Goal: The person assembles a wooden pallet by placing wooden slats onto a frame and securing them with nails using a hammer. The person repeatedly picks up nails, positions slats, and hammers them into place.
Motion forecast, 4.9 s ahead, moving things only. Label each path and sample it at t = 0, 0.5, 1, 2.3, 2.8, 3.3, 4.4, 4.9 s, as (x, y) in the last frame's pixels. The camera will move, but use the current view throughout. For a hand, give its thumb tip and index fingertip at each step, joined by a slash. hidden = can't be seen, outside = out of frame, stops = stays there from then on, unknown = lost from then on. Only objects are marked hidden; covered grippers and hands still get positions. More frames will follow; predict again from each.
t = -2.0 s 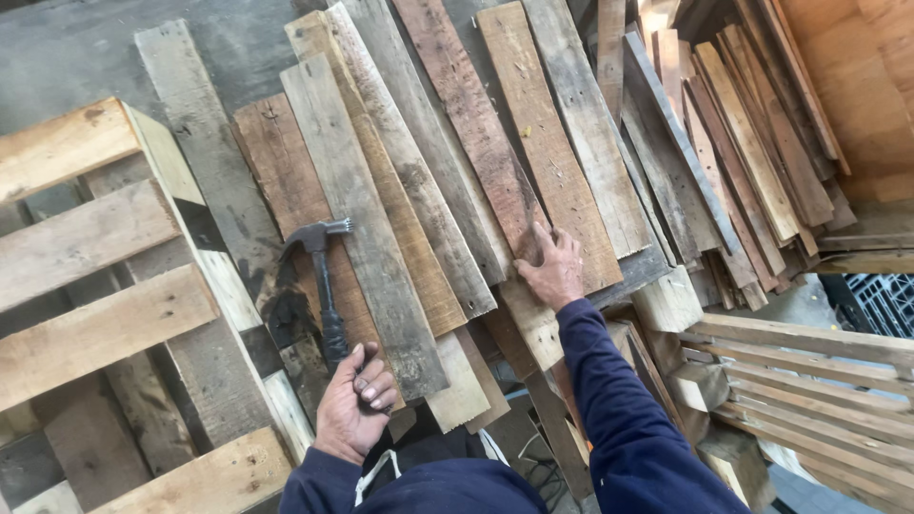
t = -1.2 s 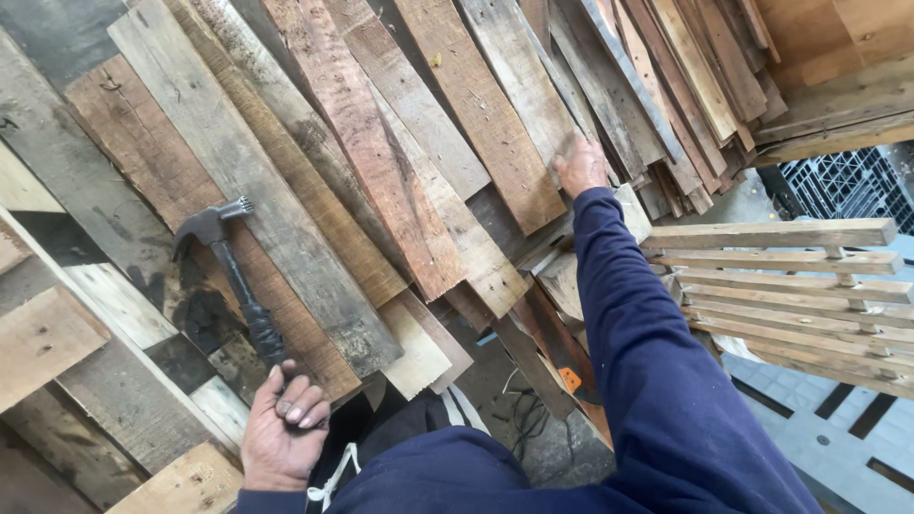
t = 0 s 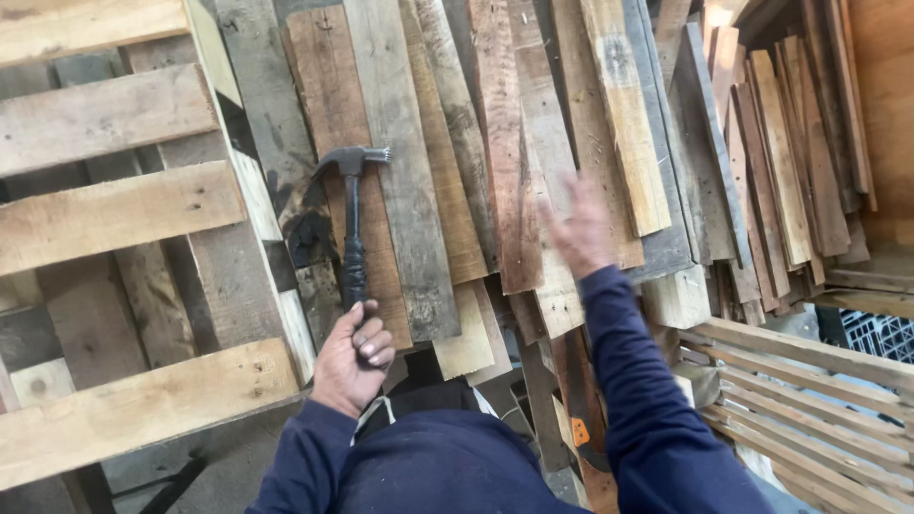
reddish-brown plank: (504, 128) (585, 113) (567, 127) stops
pale cream plank: (463, 340) (463, 340) (463, 340) (548, 280) (571, 247) (475, 246) stops
light beige slat with nail holes: (551, 264) (551, 264) (514, 198) (521, 143) (521, 143) (521, 143) (500, 108) (514, 122)
left hand: (358, 305)/(369, 309) (352, 299)/(363, 306) (370, 298)/(382, 304) (417, 313)/(425, 325) (435, 301)/(445, 315) (343, 318)/(356, 323) (386, 310)/(399, 313) (326, 319)/(345, 317)
right hand: (537, 203)/(567, 172) (599, 215)/(629, 185) (508, 284)/(542, 236) (589, 316)/(594, 293) (624, 452)/(629, 417) (508, 341)/(537, 334) (526, 274)/(552, 241) (558, 252)/(578, 238)

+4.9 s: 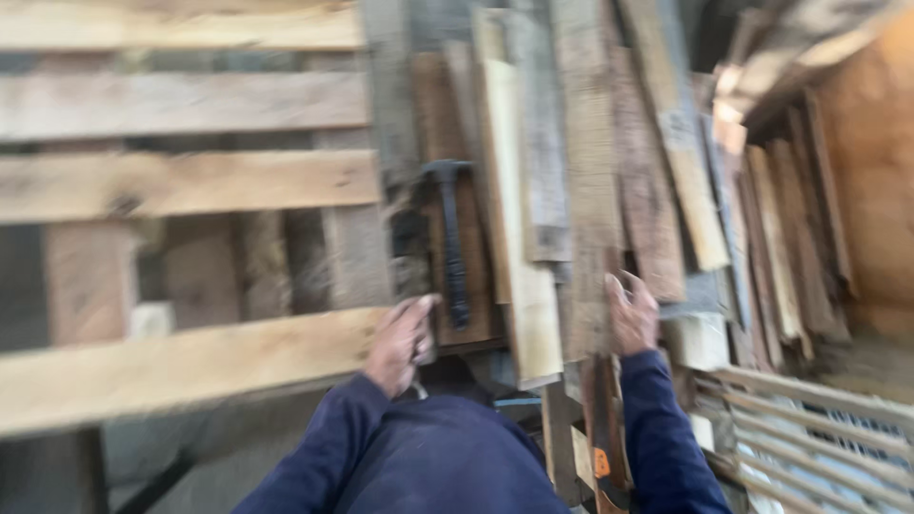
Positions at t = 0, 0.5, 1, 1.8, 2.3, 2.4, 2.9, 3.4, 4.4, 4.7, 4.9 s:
light beige slat with nail holes: (588, 171) (10, 245) outside (69, 290) (80, 286) (72, 289) (31, 312) (22, 263) (96, 305) (112, 306) (110, 306)
left hand: (427, 299)/(440, 302) (136, 319)/(170, 328) (94, 311)/(60, 281) (214, 319)/(193, 248) (244, 313)/(226, 252) (242, 311)/(220, 248) (215, 330)/(198, 265) (203, 244)/(178, 246) (285, 321)/(279, 251) (304, 318)/(302, 246) (308, 315)/(301, 244)
right hand: (613, 284)/(629, 277) (263, 291)/(259, 276) (300, 280)/(300, 251) (354, 286)/(362, 277) (352, 284)/(359, 273) (353, 286)/(358, 276) (350, 291)/(352, 281) (349, 284)/(363, 266) (363, 286)/(371, 280) stops

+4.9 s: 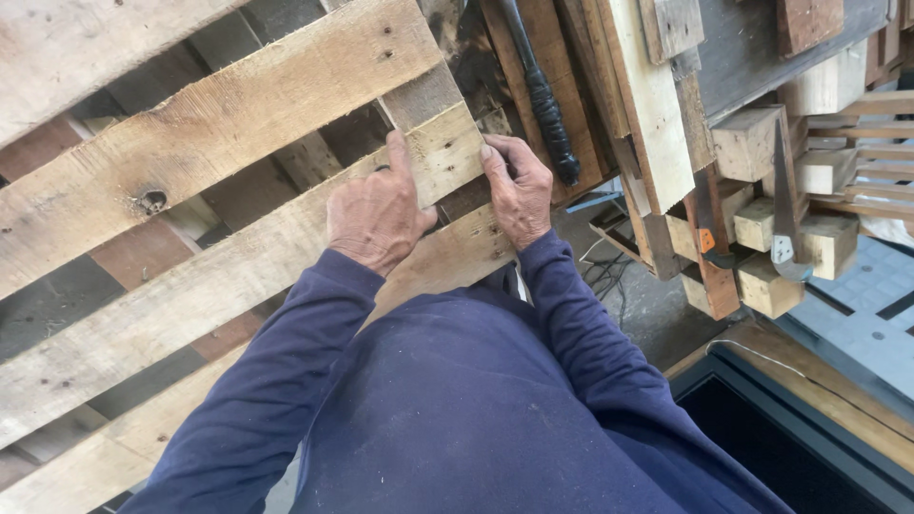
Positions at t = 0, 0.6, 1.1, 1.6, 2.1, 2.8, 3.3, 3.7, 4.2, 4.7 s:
light beige slat with nail holes: (217, 283) (223, 275) (174, 287) outside stops
tan slat with dark knot: (171, 160) (171, 160) (171, 160) (161, 186) (154, 193) (64, 183) outside outside outside (87, 151)
pale pinkish slat: (86, 57) (86, 57) (86, 57) (86, 57) (86, 57) (86, 57) (60, 79) (38, 73) (20, 66) (20, 66)
left hand: (441, 216)/(391, 130) (440, 214)/(391, 133) (434, 200)/(357, 107) (319, 154)/(229, 67) (323, 151)/(233, 67) (308, 115)/(190, 7) (258, 22)/outside (257, 27)/outside (288, 65)/outside (349, 131)/(282, 38)
right hand: (487, 152)/(485, 142) (486, 158)/(482, 141) (492, 141)/(495, 116) (429, 66)/(436, 52) (440, 67)/(444, 56) (425, 34)/(432, 14) outside outside outside (419, 6)/outside

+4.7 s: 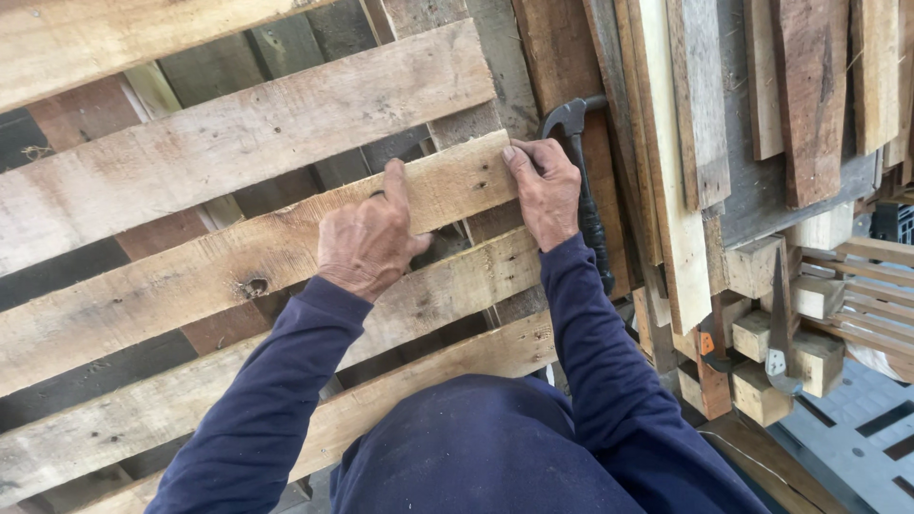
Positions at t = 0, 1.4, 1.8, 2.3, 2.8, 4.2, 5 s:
light beige slat with nail holes: (236, 374) (251, 399) (229, 409) (259, 365) stops
tan slat with dark knot: (236, 261) (216, 271) stops
pale pinkish slat: (193, 154) (193, 154) (193, 154) (193, 154) (159, 164) (175, 149) (190, 154)
bunch of dark nails: hidden hidden (400, 351) (410, 297) hidden hidden hidden
left hand: (436, 243)/(394, 166) (448, 356)/(405, 284) (378, 303)/(404, 311) (394, 255)/(408, 240) (464, 139)/(402, 28) (461, 126)/(408, 29) (480, 231)/(432, 151)
right hand: (510, 152)/(509, 145) (544, 260)/(543, 255) (543, 253)/(545, 246) (552, 195)/(550, 179) (490, 76)/(494, 66) (501, 75)/(500, 64) (518, 156)/(515, 152)

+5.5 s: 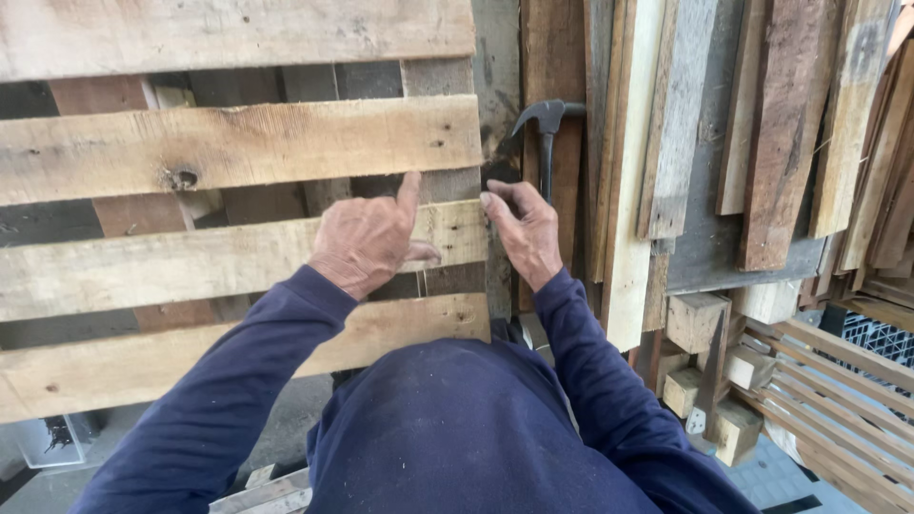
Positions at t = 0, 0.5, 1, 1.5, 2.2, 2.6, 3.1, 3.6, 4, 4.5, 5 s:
black claw hammer: (546, 168) (546, 168) (546, 168) (546, 168) (546, 168) (546, 168) (550, 222) (541, 217) (560, 220) (536, 193) (890, 328)
light beige slat with nail holes: (207, 261) (198, 270) (210, 299) stops
bunch of dark nails: hidden hidden (390, 271) (411, 336) (444, 327) (434, 182) (425, 163) (428, 155) (355, 181) (347, 178) (344, 178)
single steel nail: hidden hidden hidden hidden hidden (445, 153) (458, 152) (467, 150) stops
left hand: (435, 263)/(406, 173) (431, 285)/(412, 201) (426, 272)/(405, 245) (399, 304)/(413, 282) (439, 296)/(435, 293) (471, 174)/(464, 174) (481, 164)/(477, 159) (481, 166)/(478, 159) (403, 159)/(394, 146) (389, 174)/(375, 145) (385, 173)/(370, 145)
right hand: (486, 197)/(488, 188) (482, 222)/(484, 214) (509, 251)/(508, 240) (517, 275)/(553, 238) (523, 269)/(554, 244) (550, 270)/(574, 248) (551, 317)/(553, 298) (552, 301)/(549, 307) (561, 313)/(557, 310) (544, 280)/(541, 276) (598, 315)/(571, 296)

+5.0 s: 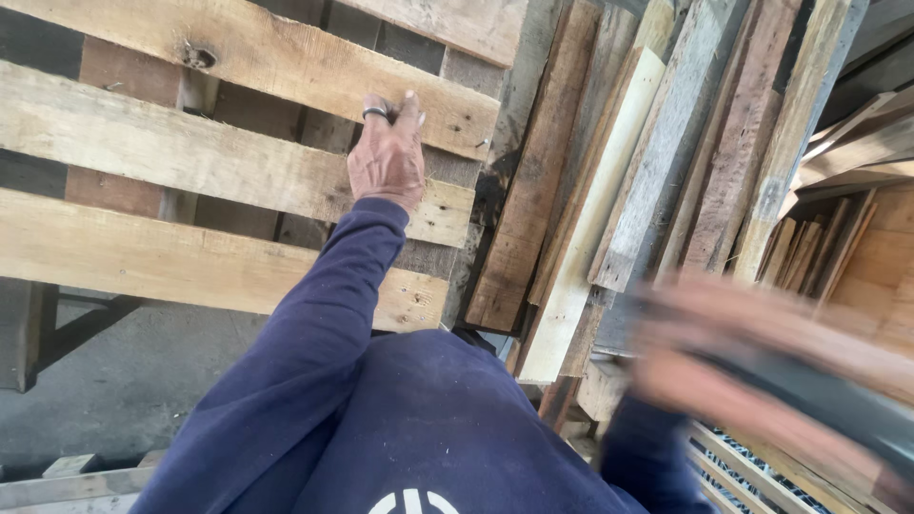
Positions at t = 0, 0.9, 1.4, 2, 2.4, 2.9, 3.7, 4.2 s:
black claw hammer: (800, 385) (500, 211) (481, 278) (490, 291) (509, 284) (511, 284) (487, 298) (658, 415)
bunch of dark nails: (376, 113) (360, 120) (387, 121) (435, 194) (423, 173) (430, 181) (421, 168) (416, 169)
left hand: (414, 125)/(412, 95) (405, 122)/(393, 109) (415, 111)/(410, 116) (465, 204)/(466, 197) (470, 199)/(471, 186) (471, 211)/(469, 202) (438, 253)/(437, 175) (435, 254)/(438, 168)
right hand: (569, 297)/(546, 281) (502, 273)/(497, 286) (479, 341)/(477, 355) (475, 361)/(470, 372) (483, 361)/(477, 366) (484, 359)/(482, 364) (473, 364)/(467, 374) (519, 415)/(514, 382)

